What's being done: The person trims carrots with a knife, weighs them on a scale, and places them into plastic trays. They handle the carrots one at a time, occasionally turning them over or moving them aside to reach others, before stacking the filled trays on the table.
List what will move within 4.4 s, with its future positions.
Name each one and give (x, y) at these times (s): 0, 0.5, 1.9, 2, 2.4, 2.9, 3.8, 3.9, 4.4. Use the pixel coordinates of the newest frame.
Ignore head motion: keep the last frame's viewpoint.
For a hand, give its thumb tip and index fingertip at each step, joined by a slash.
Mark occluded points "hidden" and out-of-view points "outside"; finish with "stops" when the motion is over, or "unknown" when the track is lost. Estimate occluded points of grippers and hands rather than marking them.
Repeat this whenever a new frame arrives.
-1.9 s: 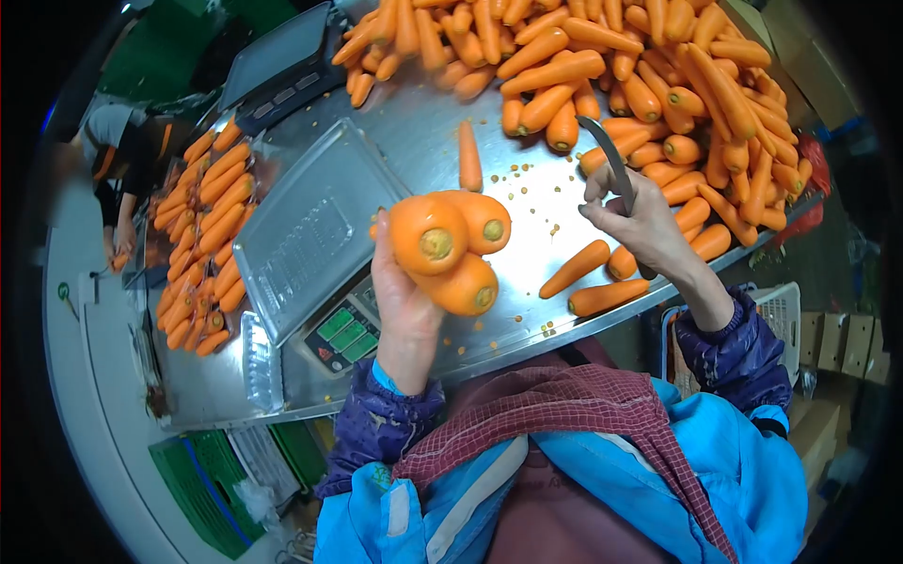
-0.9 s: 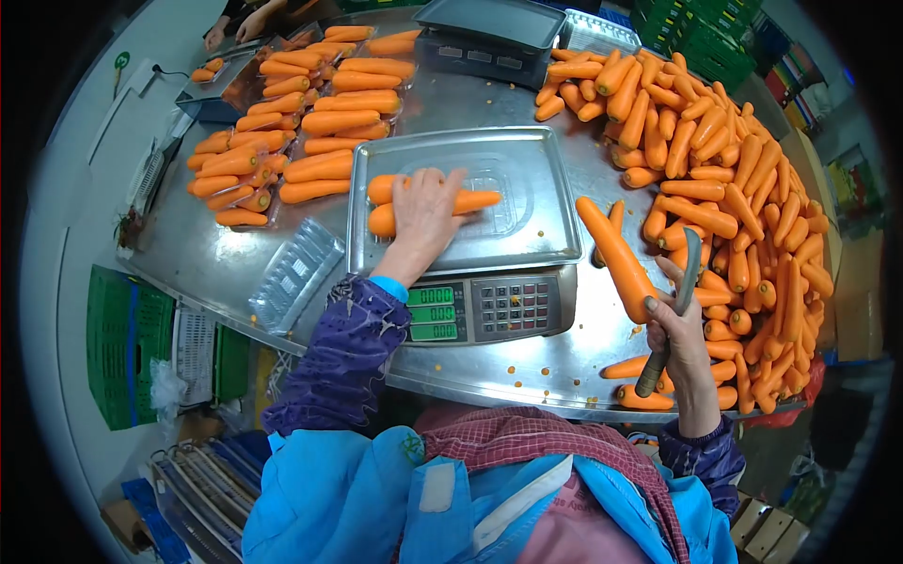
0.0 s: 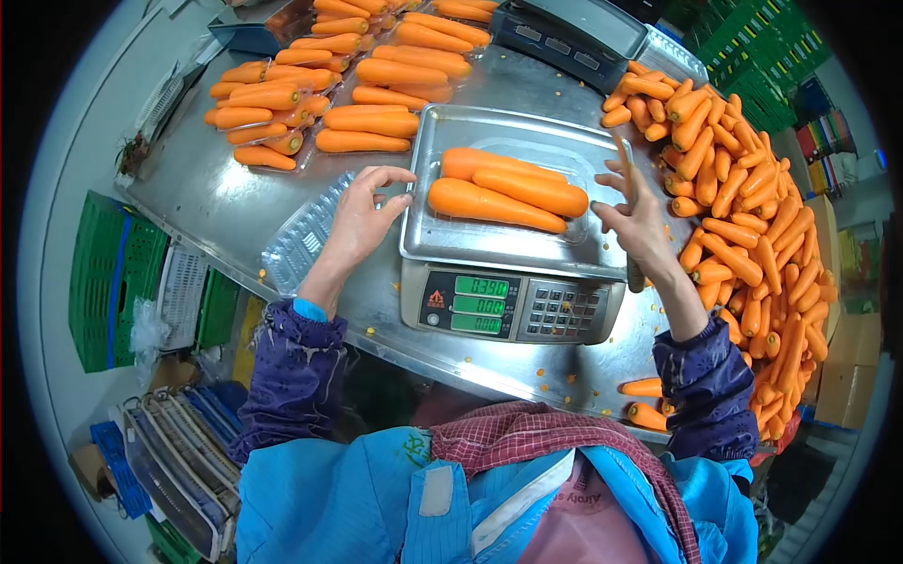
curved knife: (629, 204) (627, 228) (448, 78) (446, 79) (549, 84) (658, 330) (755, 272) (760, 269) (733, 345)
pair of carrots: (491, 193) (495, 194) (372, 108) stops
carrot: (531, 192) (531, 191) (393, 98) (393, 96) (394, 93) (394, 93) hidden hidden hidden
clear plastic tray: (497, 197) (504, 197) (378, 109) (378, 106) (379, 108) (379, 108) hidden hidden hidden
clear plastic tray: (303, 237) (303, 237) (303, 237) (303, 237) (327, 222) (321, 229) (410, 217) (502, 197) (545, 210)
carrot: (736, 261) (736, 261) (736, 261) (736, 261) (736, 261) (736, 261) (731, 257) (736, 255) (721, 292)
left hand: (408, 199)/(412, 179) (414, 190)/(419, 173) (318, 123)/(313, 113) (316, 125)/(310, 115) (336, 237)/(332, 223) (322, 257)/(314, 262) (438, 198)/(434, 197) (492, 218)/(494, 211) (700, 295)/(689, 277)
right hand: (598, 208)/(609, 168) (600, 220)/(603, 203) (444, 95)/(445, 92) (443, 94)/(444, 93) (519, 86)/(517, 81) (638, 322)/(629, 312) (743, 284)/(756, 265) (744, 283)/(752, 276) (733, 336)/(708, 330)

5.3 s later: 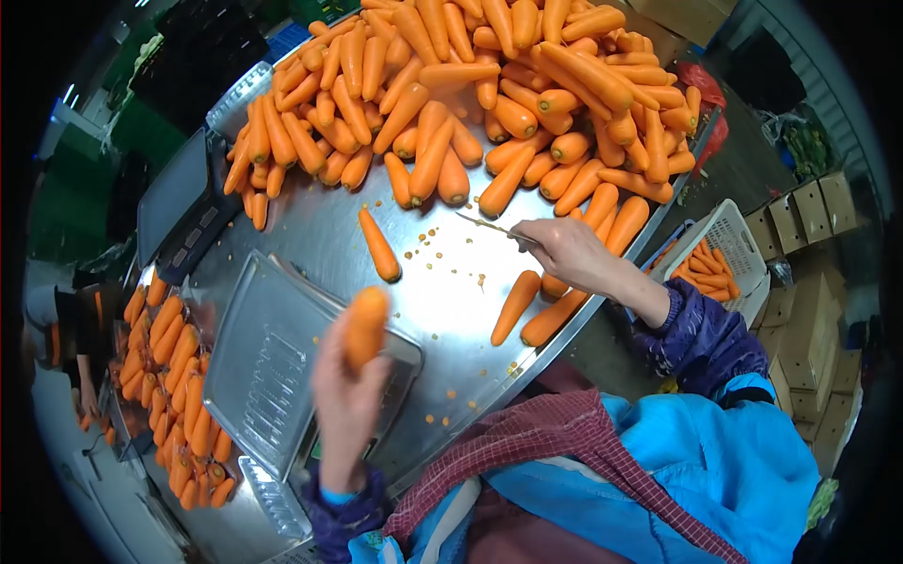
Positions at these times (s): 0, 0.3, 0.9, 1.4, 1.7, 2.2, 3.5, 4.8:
curved knife: (501, 230) (496, 192) (517, 190) (541, 271) (499, 265) (495, 226) (370, 278) (284, 341)
carrot: (365, 327) (261, 352) (275, 358) (271, 379) (271, 379) (271, 379) (271, 379) (289, 402)
carrot: (451, 176) (451, 176) (469, 186) (460, 279) (435, 314) (399, 318) (307, 307) (258, 391)
left hand: (377, 359)/(354, 313) (268, 375)/(245, 348) (277, 360)/(262, 337) (424, 290)/(425, 261) (442, 321)/(418, 285) (374, 319)/(373, 289) (279, 380)/(247, 365) (258, 459)/(245, 450)
right hand: (524, 247)/(518, 237) (499, 216)/(503, 208) (489, 186)/(500, 197) (526, 320)/(489, 271) (502, 300)/(477, 274) (501, 246)/(485, 239) (341, 288)/(356, 294) (295, 364)/(295, 352)

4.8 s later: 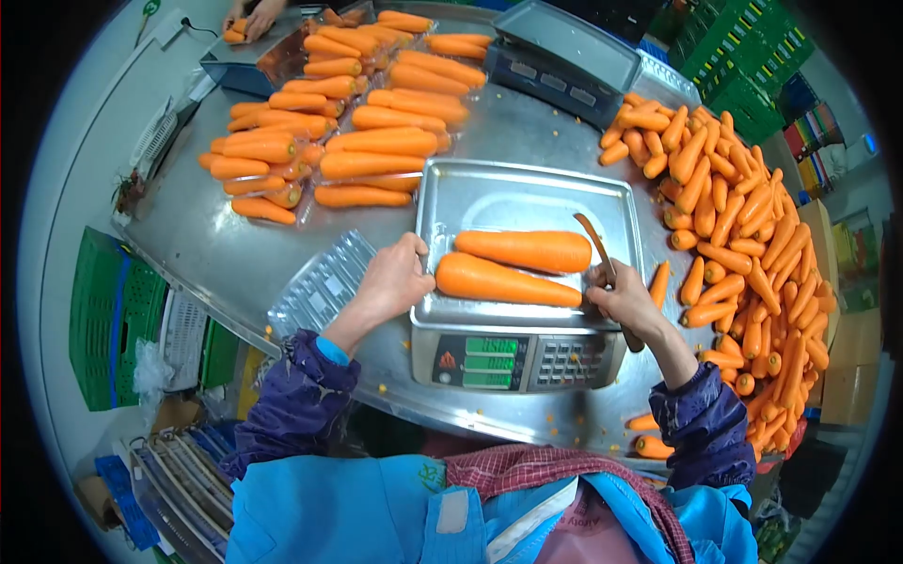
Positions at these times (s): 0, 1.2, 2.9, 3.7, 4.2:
curved knife: (607, 271) (503, 99) hidden (743, 421) (734, 403)
clear plastic tray: (508, 271) (417, 91) hidden hidden hidden
carrot: (505, 282) (411, 87) hidden hidden hidden
carrot: (525, 251) (427, 71) hidden hidden hidden
clear plastic tray: (322, 286) (322, 286) (431, 310) (641, 303) (641, 303)
carrot: (755, 211) hidden (789, 365) (732, 386) (729, 411)
left hand: (422, 275)/(417, 250) (340, 84)/(339, 74) (390, 279)/(377, 271) (742, 385)/(731, 370) (702, 417)/(722, 389)
right hand: (591, 291)/(592, 282) (478, 97)/(484, 100) (785, 401)/(799, 397) (731, 435)/(726, 412) (740, 419)/(745, 408)

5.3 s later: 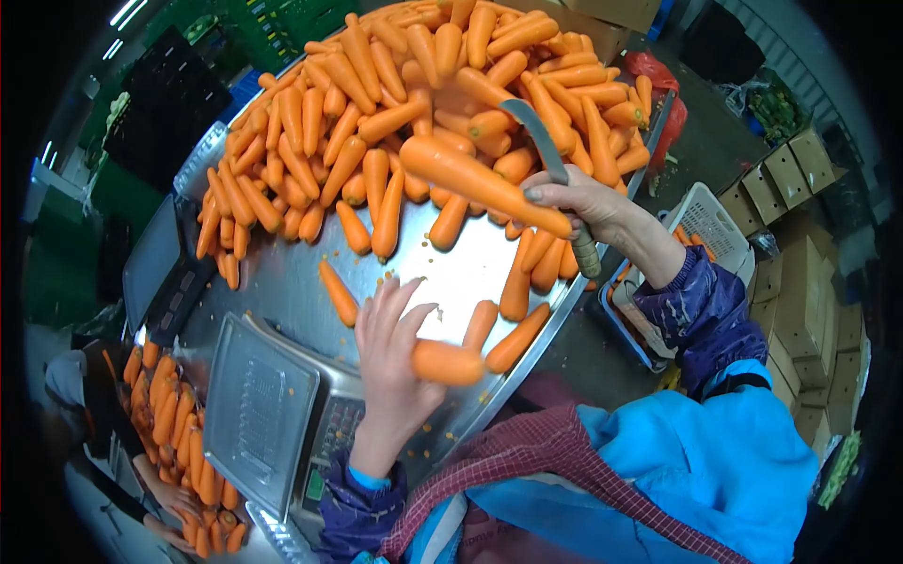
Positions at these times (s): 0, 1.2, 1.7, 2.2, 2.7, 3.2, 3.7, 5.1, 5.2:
curved knife: (555, 169) hidden (503, 204) (446, 282) (495, 208) (450, 239) (400, 314) (337, 329) (323, 331)
carrot: (447, 364) (427, 325) (477, 340) (435, 384) (365, 392) (300, 373) (274, 407) (186, 482) (214, 463)
carrot: (487, 186) (411, 298) (491, 308) (443, 322) (418, 353) (360, 319) (331, 341) (267, 469) (226, 431)
carrot: (487, 89) (492, 95) (440, 267) (439, 297) (412, 326) (395, 313) (359, 324) (255, 367) (252, 378)
left hand: (438, 350)/(429, 304) (466, 355)/(431, 298) (478, 340)/(464, 295) (483, 409)/(462, 329) (395, 383)/(422, 320) (288, 344)/(331, 305) (278, 370)/(312, 325) (244, 437)/(212, 417) (256, 442)/(220, 416)
right hand: (528, 192)/(518, 199) (524, 124)/(531, 104) (485, 239)/(489, 257) (485, 268)/(460, 250) (493, 244)/(486, 247) (457, 286)/(457, 282) (425, 280)/(395, 259) (304, 324)/(319, 332) (293, 333)/(307, 337)

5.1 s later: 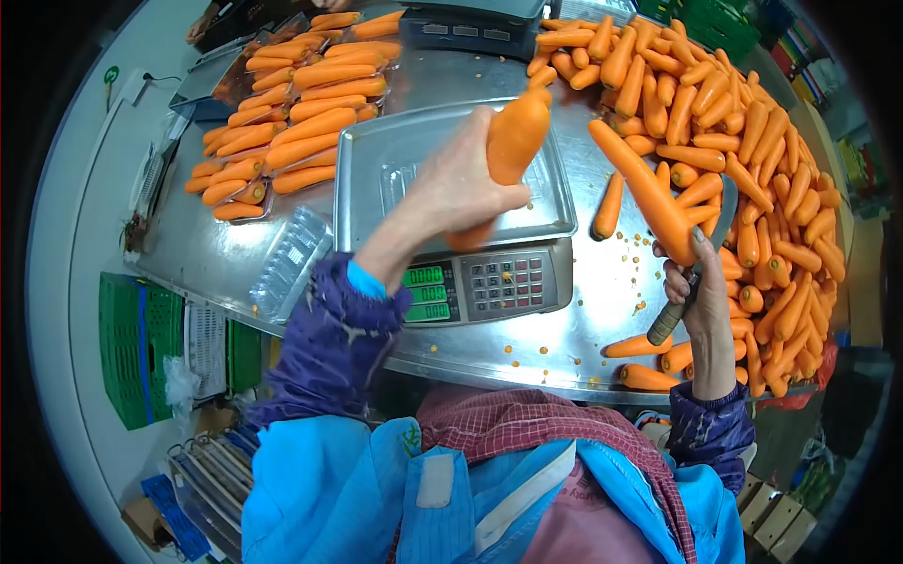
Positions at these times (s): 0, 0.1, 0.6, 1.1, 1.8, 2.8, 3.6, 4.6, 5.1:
curved knife: (701, 261) (688, 245) (628, 199) (532, 159) (489, 93) (486, 113) (656, 317) (664, 289) (694, 281)
clear plastic tray: (423, 183) (423, 183) (423, 183) (455, 188) (379, 119) (309, 83) hidden hidden hidden
carrot: (515, 138) (478, 162) (415, 187) (399, 205) (332, 122) (295, 90) hidden hidden hidden
carrot: (473, 230) (449, 152) (437, 158) (429, 161) (370, 95) hidden hidden hidden hidden
carrot: (642, 190) (617, 185) (529, 168) (423, 179) (357, 97) (314, 71) hidden hidden hidden
clear plastic tray: (291, 262) (291, 262) (291, 262) (291, 262) (291, 262) (297, 256) (289, 261) (438, 177) (438, 177)
carrot: (686, 219) (686, 219) (686, 219) (686, 219) (686, 219) (686, 219) (686, 219) (663, 244) (652, 278)
left hand: (523, 190)/(500, 135) (469, 195)/(465, 138) (394, 206)/(390, 168) (389, 218)/(392, 185) (321, 144)/(327, 128) (296, 288)/(284, 283) (289, 283)/(283, 285) (639, 234)/(639, 225) (654, 297)/(663, 260)
right hand: (696, 230)/(673, 238) (679, 219)/(653, 223) (606, 183)/(597, 169) (518, 189)/(516, 157) (468, 113)/(473, 111) (456, 128)/(457, 123) (636, 322)/(630, 308) (644, 307)/(649, 271) (706, 299)/(712, 280)

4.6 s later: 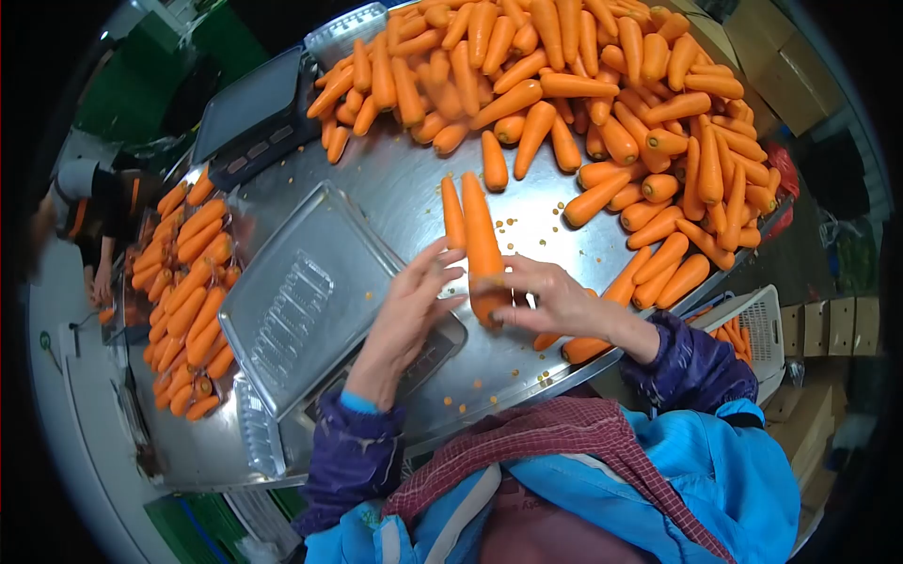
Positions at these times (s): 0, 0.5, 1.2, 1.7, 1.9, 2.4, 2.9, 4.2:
curved knife: (511, 289) (527, 268) (571, 274) (536, 284) (546, 253) (538, 193) hidden (614, 204)
carrot: (483, 247) (492, 296) (482, 280) (518, 271) (516, 260) (479, 241) (460, 239) (494, 299)
carrot: (533, 137) (533, 137) (533, 137) (533, 137) (533, 137) (533, 137) (523, 122) (511, 257)
left hand: (446, 262)/(454, 243) (499, 309)/(486, 268) (432, 254)/(462, 238) (466, 258)/(498, 248) (470, 257)/(507, 248) (444, 228)/(460, 219) (440, 225)/(448, 220) (471, 229)/(492, 227)
right hand: (502, 319)/(481, 287) (558, 271)/(547, 253) (580, 283)/(567, 264) (569, 266)/(561, 230) (569, 232)/(559, 202) (550, 206)/(553, 201) (528, 135)/(527, 127) (592, 233)/(585, 229)

